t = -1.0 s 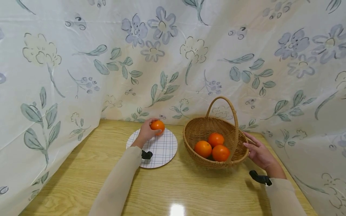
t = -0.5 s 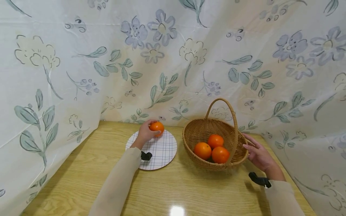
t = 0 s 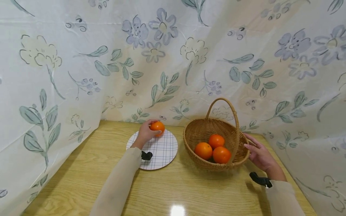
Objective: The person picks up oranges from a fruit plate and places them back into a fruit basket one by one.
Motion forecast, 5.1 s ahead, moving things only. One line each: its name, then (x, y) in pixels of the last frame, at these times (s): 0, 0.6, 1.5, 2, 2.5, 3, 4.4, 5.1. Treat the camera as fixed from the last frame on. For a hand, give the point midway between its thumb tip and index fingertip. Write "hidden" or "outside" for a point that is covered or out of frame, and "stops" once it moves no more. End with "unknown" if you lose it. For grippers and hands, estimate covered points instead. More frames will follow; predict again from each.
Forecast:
orange: (157, 129) (157, 129) (163, 131) (167, 130) (175, 125) (190, 121) (207, 127) (205, 135)
left hand: (160, 126) (160, 126) (165, 128) (170, 126) (177, 122) (192, 117) (210, 123) (208, 129)

